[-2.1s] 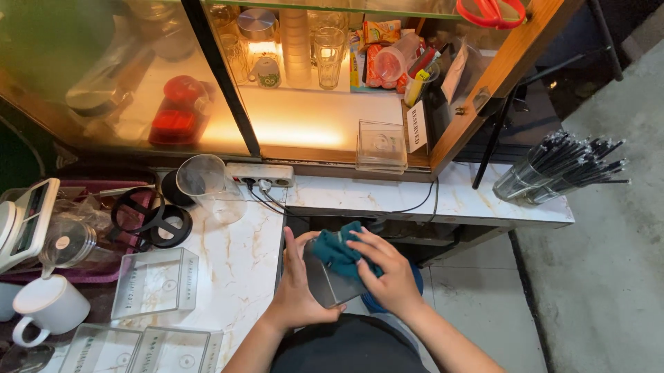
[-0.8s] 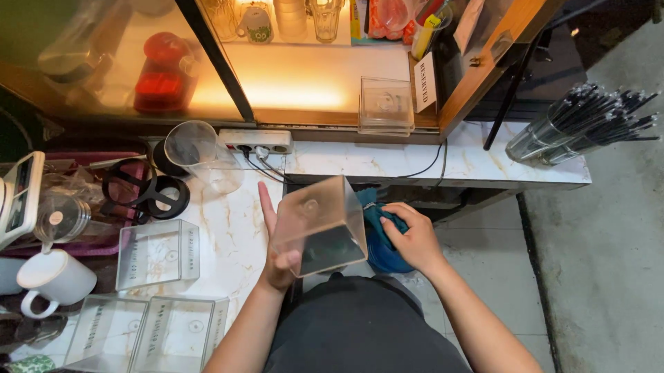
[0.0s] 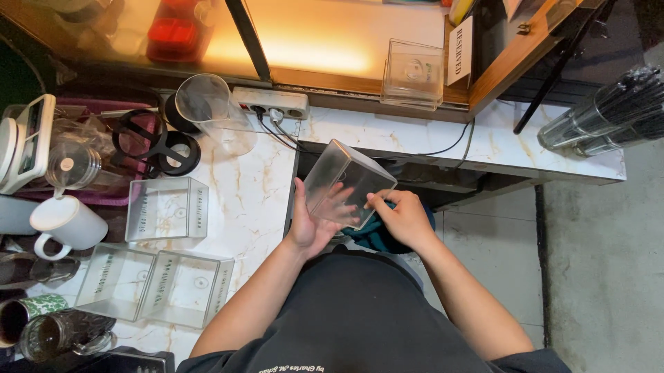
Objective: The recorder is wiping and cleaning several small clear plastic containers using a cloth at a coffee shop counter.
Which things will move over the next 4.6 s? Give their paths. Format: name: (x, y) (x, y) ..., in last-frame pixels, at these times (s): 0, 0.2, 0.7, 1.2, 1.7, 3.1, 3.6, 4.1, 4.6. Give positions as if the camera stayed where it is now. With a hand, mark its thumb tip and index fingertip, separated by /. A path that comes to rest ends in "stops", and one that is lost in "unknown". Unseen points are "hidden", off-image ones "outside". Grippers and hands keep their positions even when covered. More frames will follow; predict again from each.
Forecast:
teal cleaning cloth: (376, 234) (370, 228) (322, 159) (310, 133) (264, 214) (375, 238) (416, 181) (357, 193) (349, 205)
clear square plastic container: (348, 186) (345, 174) (325, 80) (312, 58) (318, 61) stops
clear square plastic container: (187, 289) (187, 289) (187, 289) (187, 289) (187, 289) (347, 190) (339, 191) (338, 199) (352, 191)
left hand: (295, 180)/(349, 187) (289, 182)/(331, 170) (286, 185)/(297, 167) (290, 180)/(295, 165) (252, 186)/(286, 179) (303, 189)/(341, 163) (305, 193)/(335, 161) (325, 192)/(344, 176) (321, 217)/(343, 167)
right hand: (371, 198)/(371, 208) (367, 190)/(365, 201) (332, 98)/(324, 115) (313, 58)/(309, 76) (240, 200)/(263, 206) (378, 206)/(380, 203) (416, 209)/(446, 153) (334, 222)/(337, 194) (345, 230)/(344, 213)

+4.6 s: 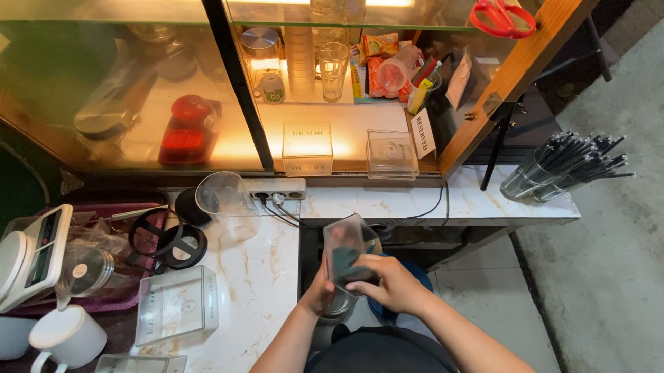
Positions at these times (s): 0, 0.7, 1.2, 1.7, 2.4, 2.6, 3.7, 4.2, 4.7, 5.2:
teal cleaning cloth: (351, 265) (350, 268) (352, 260) (355, 251) (364, 278) (361, 281) (345, 253) (387, 283) (346, 247) (368, 285)
clear square plastic container: (350, 252) (345, 252) (341, 255) (344, 250) (361, 261) (357, 261) (348, 267) (359, 276) (348, 267) (341, 277)
left hand: (327, 280)/(339, 231) (310, 247)/(356, 246) (307, 246)/(348, 237) (313, 242)/(350, 244) (346, 274)/(341, 228) (348, 279)/(345, 228) (348, 281)/(353, 250) (362, 301)/(348, 242) (359, 281)/(347, 246) (327, 284)/(346, 255)
right hand: (351, 290)/(348, 274) (351, 292)/(354, 280) (350, 303)/(372, 285) (356, 293)/(355, 267) (362, 259)/(349, 258) (362, 273)/(346, 262) (359, 273)/(344, 241) (351, 236)/(354, 235) (340, 264)/(340, 232) (356, 238)/(347, 228)

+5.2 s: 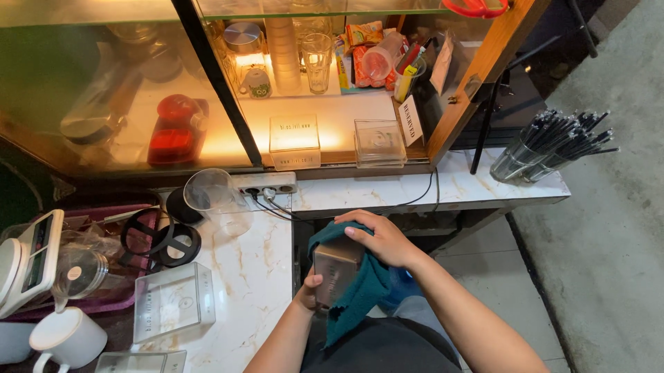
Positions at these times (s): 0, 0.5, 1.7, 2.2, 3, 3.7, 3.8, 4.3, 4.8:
teal cleaning cloth: (361, 278) (343, 273) (348, 222) (338, 237) (364, 233) (367, 244) (370, 238) (356, 231) (382, 232)
clear square plastic container: (337, 271) (320, 258) (336, 249) (317, 236) (325, 240) (350, 234) (350, 230) (325, 241) (347, 239)
left hand: (322, 279)/(341, 249) (291, 267)/(334, 233) (346, 272)/(327, 234) (318, 265)/(312, 228) (332, 271)/(319, 232) (342, 273)/(322, 229) (345, 267)/(316, 229) (339, 276)/(337, 236) (353, 271)/(341, 229)
right hand: (347, 231)/(338, 222) (358, 259)/(353, 217) (361, 235)/(358, 211) (343, 235)/(344, 217) (358, 237)/(360, 223) (370, 233)/(369, 232) (369, 229)/(372, 220) (356, 234)/(361, 215) (379, 237)/(381, 226)

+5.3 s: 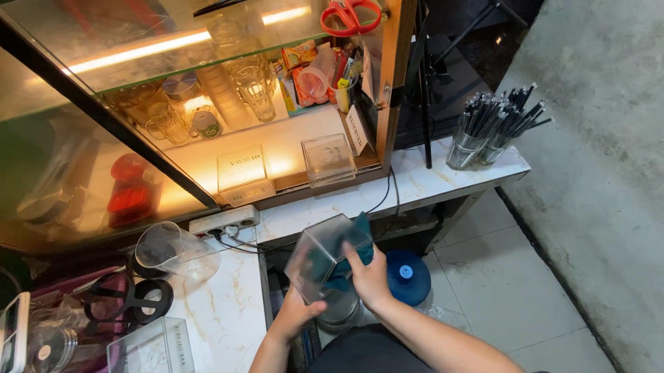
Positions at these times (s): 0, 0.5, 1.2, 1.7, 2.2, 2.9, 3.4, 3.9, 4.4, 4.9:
teal cleaning cloth: (353, 254) (344, 276) (316, 271) (424, 238) (426, 247) (310, 269) (305, 250) (367, 303) (352, 263) (371, 250)
clear square plastic container: (327, 257) (293, 281) (340, 256) (372, 245) (371, 260) (319, 293) (324, 288) (338, 299) (314, 274) (345, 275)
left hand: (328, 301)/(305, 250) (280, 292)/(271, 267) (335, 312)/(338, 274) (384, 287)/(340, 214) (381, 296)/(335, 227) (347, 312)/(292, 265) (349, 308)/(273, 245) (348, 340)/(293, 251) (313, 309)/(260, 246) (300, 288)/(311, 246)
right hand: (346, 247)/(346, 249) (355, 293)/(347, 265) (335, 303)/(320, 282) (455, 206)/(428, 204) (450, 231)/(417, 217) (323, 317)/(302, 266) (323, 322)/(300, 262) (334, 269)/(323, 255) (364, 288)/(343, 240) (391, 267)/(368, 237)

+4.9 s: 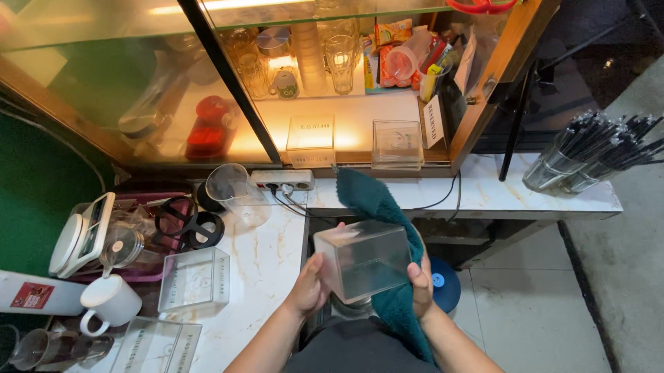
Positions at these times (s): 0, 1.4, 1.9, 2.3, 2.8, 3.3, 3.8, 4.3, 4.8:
teal cleaning cloth: (394, 243) (354, 250) (372, 264) (341, 268) (384, 269) (351, 283) (359, 263) (360, 259) (362, 257)
clear square plastic container: (363, 260) (346, 287) (344, 281) (328, 287) (352, 282) (325, 286) (334, 291) (329, 279) (336, 271)
left hand: (319, 260)/(337, 226) (325, 276)/(349, 269) (322, 277)/(344, 267) (309, 276)/(333, 264) (310, 277)/(337, 263) (327, 289)/(339, 259) (313, 298)/(330, 251) (304, 280)/(330, 254) (316, 263)/(323, 223)
right hand: (410, 265)/(394, 230) (361, 255)/(355, 245) (373, 269)/(352, 229) (354, 295)/(338, 266) (407, 286)/(381, 224) (359, 303)/(346, 250) (375, 280)/(353, 235) (371, 270)/(353, 225) (369, 270)/(363, 224)

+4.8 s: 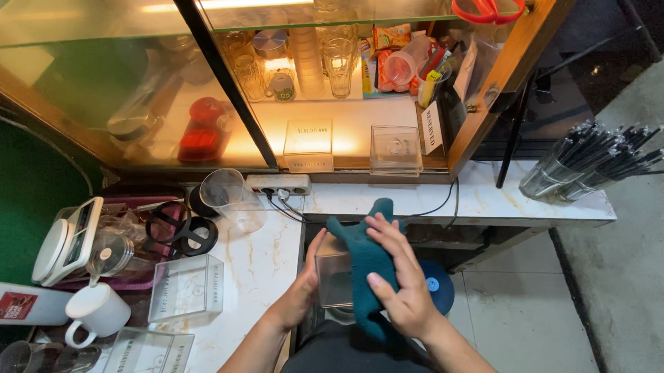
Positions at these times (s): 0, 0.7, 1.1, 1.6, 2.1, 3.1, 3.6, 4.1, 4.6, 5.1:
teal cleaning cloth: (368, 264) (368, 241) (366, 238) (386, 235) (372, 234) (384, 244) (365, 234) (355, 249) (363, 246) (371, 241)
clear square plastic container: (340, 278) (337, 270) (336, 277) (346, 251) (345, 271) (348, 262) (345, 271) (331, 271) (337, 268) (338, 268)
left hand: (321, 270)/(326, 229) (318, 271)/(329, 227) (310, 280)/(334, 239) (313, 257)/(314, 220) (317, 290)/(337, 249) (316, 253)/(335, 240) (320, 285)/(331, 242) (318, 272)/(335, 240) (318, 271)/(333, 237) (307, 264)/(347, 244)
right hand: (375, 278)/(370, 231) (380, 269)/(372, 222) (390, 275)/(378, 226) (392, 258)/(404, 210) (393, 257)/(377, 210) (397, 269)/(394, 221) (392, 267)/(374, 212) (381, 282)/(370, 227) (381, 269)/(371, 216) (387, 258)/(378, 209)

